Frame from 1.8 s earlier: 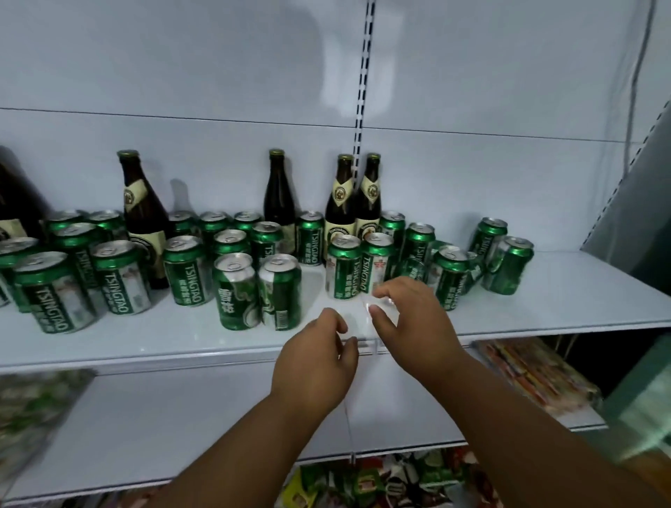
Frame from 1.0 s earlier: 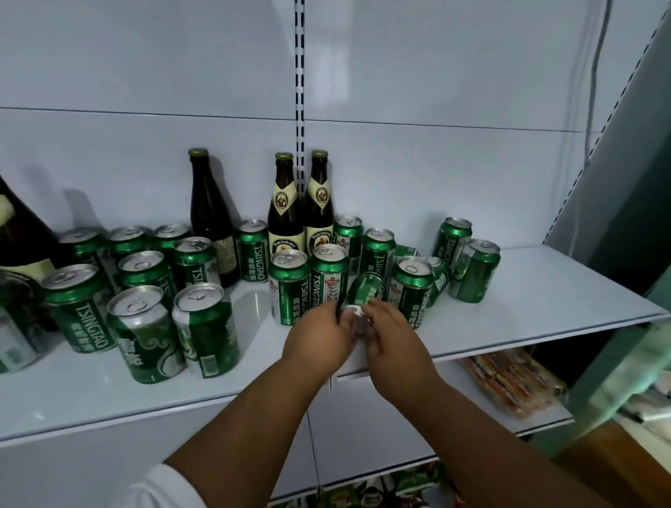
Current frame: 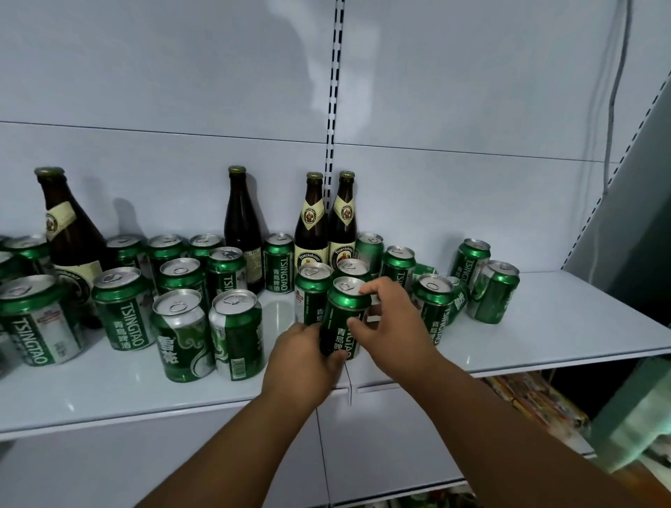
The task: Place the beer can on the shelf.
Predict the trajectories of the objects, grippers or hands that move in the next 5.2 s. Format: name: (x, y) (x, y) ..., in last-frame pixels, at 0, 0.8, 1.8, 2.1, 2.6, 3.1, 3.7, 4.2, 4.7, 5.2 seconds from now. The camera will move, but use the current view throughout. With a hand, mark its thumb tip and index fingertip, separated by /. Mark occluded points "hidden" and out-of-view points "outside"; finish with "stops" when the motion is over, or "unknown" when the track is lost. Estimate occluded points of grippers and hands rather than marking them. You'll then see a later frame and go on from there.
green Snow beer can: (456, 295) (456, 295) (464, 301) (467, 301) (478, 305) (549, 306) (551, 280) (545, 286) stops
green Tsingtao beer can: (424, 271) (424, 271) (424, 271) (424, 271) (424, 271) (424, 271) (424, 271) (424, 271) (434, 270) (434, 258)
left hand: (345, 346)/(330, 330) (438, 346)/(432, 341) (448, 318)/(433, 308) (454, 313)/(428, 302) (456, 327)/(455, 299) (496, 304)/(516, 289) (477, 280)/(484, 270) (453, 283)/(448, 282) (449, 287)/(453, 279) (440, 278)/(437, 263)
right hand: (348, 321)/(355, 291) (475, 315)/(469, 307) (477, 315)/(451, 283) (480, 326)/(456, 295) (469, 318)/(449, 290) (534, 307)/(537, 287) (527, 272)/(517, 249) (457, 252)/(443, 250) (438, 273)/(411, 241) (430, 258)/(425, 236)

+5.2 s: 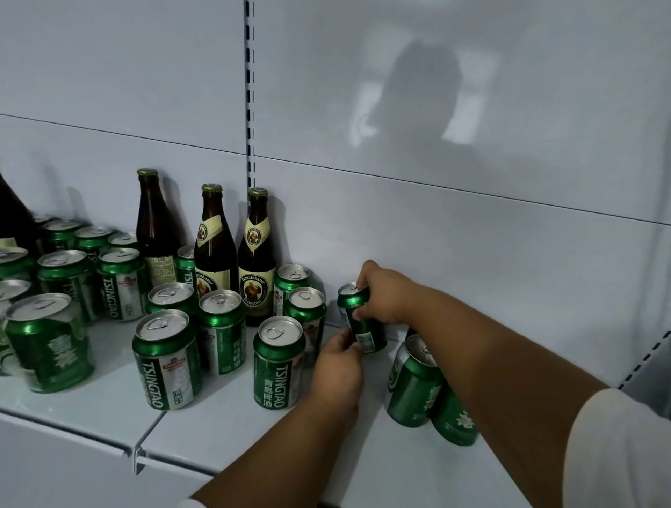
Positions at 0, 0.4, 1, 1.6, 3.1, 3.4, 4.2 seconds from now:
green Snow beer can: (413, 381) (413, 381) (410, 382) (312, 385) outside outside outside
left hand: (361, 346)/(369, 325) (358, 350)/(352, 322) (409, 408)/(408, 381) (342, 413)/(298, 370) outside outside outside
right hand: (354, 316)/(362, 285) (362, 306)/(371, 293) (398, 353)/(417, 346) (296, 327)/(291, 323) outside outside outside

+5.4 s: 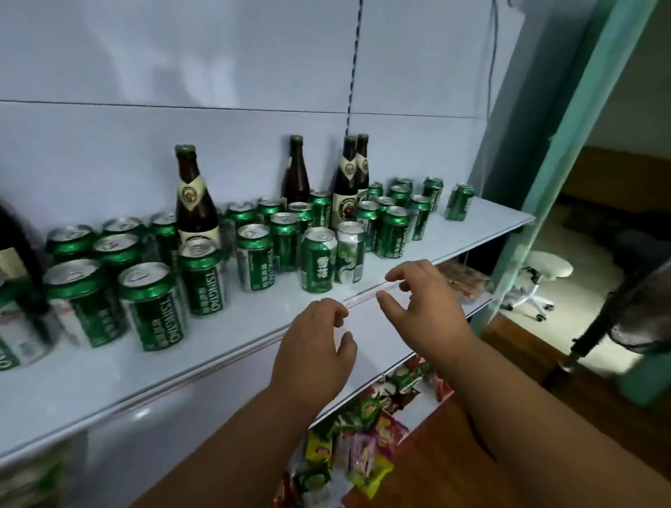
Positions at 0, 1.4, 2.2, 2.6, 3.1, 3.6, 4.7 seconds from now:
green Snow beer can: (350, 252) (243, 319) outside outside outside outside outside
green Tsingtao beer can: outside outside outside outside outside outside (97, 341)
left hand: (349, 330)/(348, 315) (294, 338)/(224, 322) unknown
right hand: (379, 291)/(385, 276) (248, 282)/(246, 266) unknown

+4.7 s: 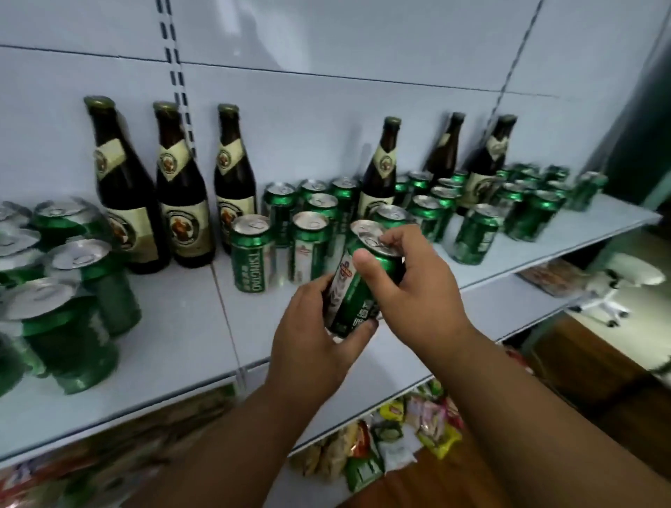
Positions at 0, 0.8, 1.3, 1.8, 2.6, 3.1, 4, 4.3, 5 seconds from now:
green Tsingtao beer can: (362, 280) (562, 245) (514, 216) stops
green Snow beer can: (477, 234) (477, 234) (477, 234) (478, 232) (322, 301) (168, 266) (138, 247) stops
left hand: (376, 324)/(347, 278) (581, 265)/(561, 243) (523, 233)/(514, 225) (514, 249)/(520, 246) (376, 311)/(349, 289) (200, 288)/(172, 288) (297, 261)/(288, 239) (473, 275)/(471, 252) (620, 249)/(615, 238)
right hand: (359, 252)/(377, 246) (579, 231)/(587, 216) (525, 211)/(529, 199) (515, 221)/(491, 202) (365, 293)/(347, 256) (169, 255)/(168, 229) (291, 203)/(287, 179) (513, 220)/(516, 200) (641, 216)/(645, 204)

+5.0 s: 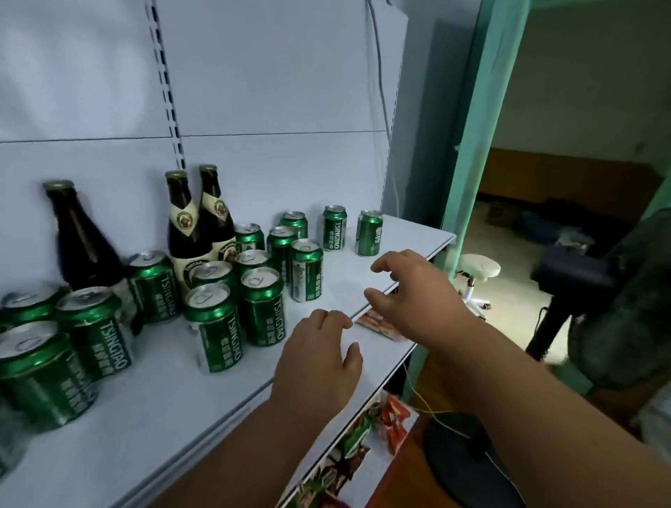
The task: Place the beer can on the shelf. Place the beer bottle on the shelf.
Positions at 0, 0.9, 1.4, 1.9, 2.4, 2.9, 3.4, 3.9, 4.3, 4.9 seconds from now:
green Snow beer can: (369, 233) (370, 236) (303, 282) outside hidden hidden hidden hidden hidden hidden
left hand: (355, 342)/(351, 323) (377, 252)/(355, 235) (329, 289)/(306, 280) unknown
right hand: (364, 289)/(370, 266) (367, 229)/(378, 222) (302, 246)/(300, 246) unknown

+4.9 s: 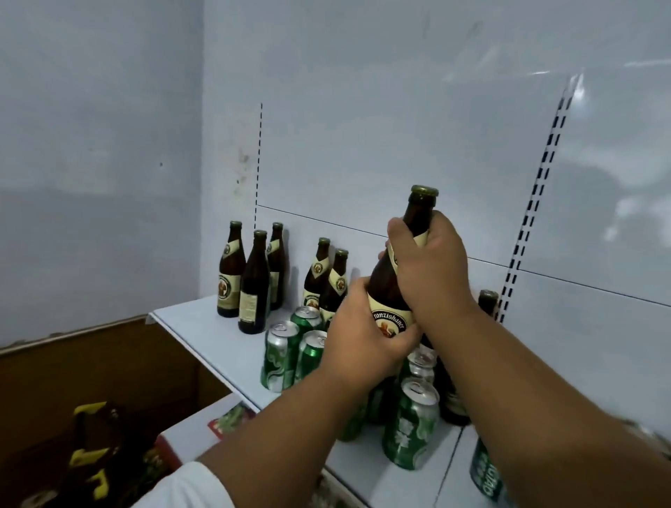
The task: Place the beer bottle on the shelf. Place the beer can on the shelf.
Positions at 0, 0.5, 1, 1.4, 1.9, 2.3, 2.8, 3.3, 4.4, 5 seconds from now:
brown Franziskaner beer bottle: (399, 281) (261, 265) (270, 268) (280, 278) (288, 271) (277, 272) stops
green Snow beer can: hidden hidden hidden hidden hidden hidden hidden (247, 271) (195, 212) (246, 309)
left hand: (423, 323)/(388, 286) (269, 286)/(256, 257) (254, 304)/(248, 293) (267, 305)/(275, 297) (282, 295)/(286, 292) (253, 281)/(263, 279) (218, 249)/(218, 247) (244, 276)/(245, 263) (184, 201)/(207, 208) (241, 301)/(274, 299)
right hand: (392, 217)/(396, 227) (251, 196)/(252, 206) (270, 220)/(265, 227) (274, 243)/(287, 249) (297, 241)/(300, 238) (283, 224)/(278, 217) (239, 204)/(239, 204) (240, 230)/(246, 232) (196, 179)/(210, 196) (258, 257)/(274, 277)

